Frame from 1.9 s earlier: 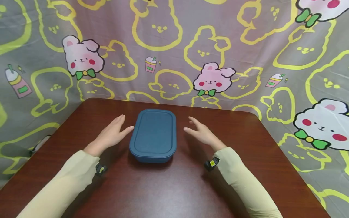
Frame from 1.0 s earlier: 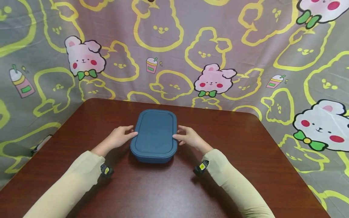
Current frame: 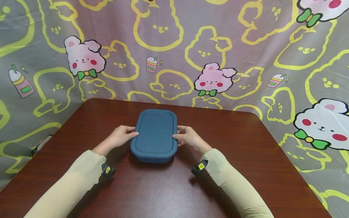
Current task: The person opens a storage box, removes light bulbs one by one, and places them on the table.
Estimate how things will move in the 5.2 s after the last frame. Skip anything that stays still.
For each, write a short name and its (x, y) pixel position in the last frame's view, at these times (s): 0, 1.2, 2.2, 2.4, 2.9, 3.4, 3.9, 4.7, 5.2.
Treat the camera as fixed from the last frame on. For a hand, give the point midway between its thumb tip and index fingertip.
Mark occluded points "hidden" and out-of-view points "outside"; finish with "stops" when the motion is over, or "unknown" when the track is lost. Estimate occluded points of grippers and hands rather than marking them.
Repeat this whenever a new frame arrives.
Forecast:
blue box lid: (155, 133) (140, 118) (106, 123) (104, 125) (100, 131) (104, 138) stops
left hand: (136, 131) (119, 117) (85, 122) (83, 125) (79, 132) (83, 138) (85, 138) (85, 135) (101, 116)
right hand: (174, 132) (161, 117) (126, 119) (122, 122) (115, 134) (116, 141) (116, 142) (113, 127) (131, 112)

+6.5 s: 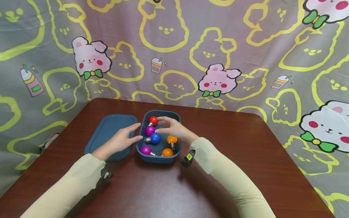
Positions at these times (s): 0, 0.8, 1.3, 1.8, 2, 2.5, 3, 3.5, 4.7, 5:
blue light bulb: (154, 139) (154, 138) (151, 139) (151, 140) (152, 139) (156, 129) (172, 120) (190, 114) (196, 125) (196, 127)
right hand: (155, 125) (150, 135) (149, 139) (149, 140) (150, 139) (155, 129) (172, 119) (191, 114) (196, 124) (195, 126)

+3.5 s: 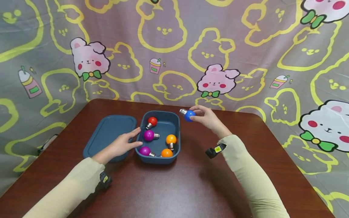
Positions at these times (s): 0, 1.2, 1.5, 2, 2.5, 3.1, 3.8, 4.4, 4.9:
blue light bulb: (189, 115) (195, 125) (195, 128) stops
right hand: (190, 114) (195, 124) (194, 126) (194, 126) (195, 126) (198, 122) (191, 110) (170, 120) (153, 137)

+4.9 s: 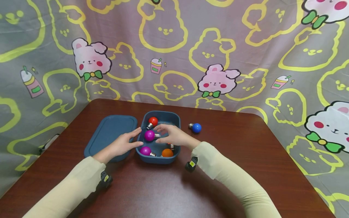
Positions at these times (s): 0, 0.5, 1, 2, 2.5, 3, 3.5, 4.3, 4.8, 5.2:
purple light bulb: (147, 151) (147, 151) (146, 150) (149, 148) (156, 138) (171, 125) (187, 117) (204, 114) (208, 117) (210, 121)
right hand: (154, 136) (147, 146) (144, 151) (147, 147) (153, 136) (168, 123) (186, 116) (204, 112) (209, 116) (209, 119)

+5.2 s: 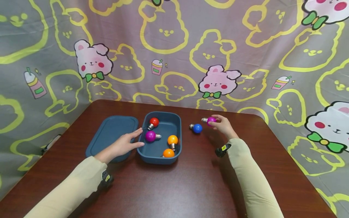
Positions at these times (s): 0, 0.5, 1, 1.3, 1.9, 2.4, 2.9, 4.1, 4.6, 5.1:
right hand: (210, 120) (209, 125) (208, 126) (208, 126) (209, 126) (210, 126) (211, 125) (213, 125) (212, 111) (182, 116)

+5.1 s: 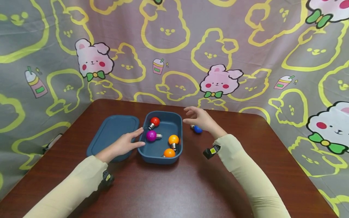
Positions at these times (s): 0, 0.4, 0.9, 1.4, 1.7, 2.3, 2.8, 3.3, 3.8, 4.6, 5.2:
orange light bulb: (169, 153) (169, 153) (169, 153) (167, 152) (167, 152) (166, 151) (170, 144) (185, 129) (203, 122) (220, 126) (224, 131)
right hand: (183, 116) (168, 136) (161, 152) (162, 156) (162, 156) (162, 154) (165, 145) (181, 129) (201, 121) (219, 124) (223, 130)

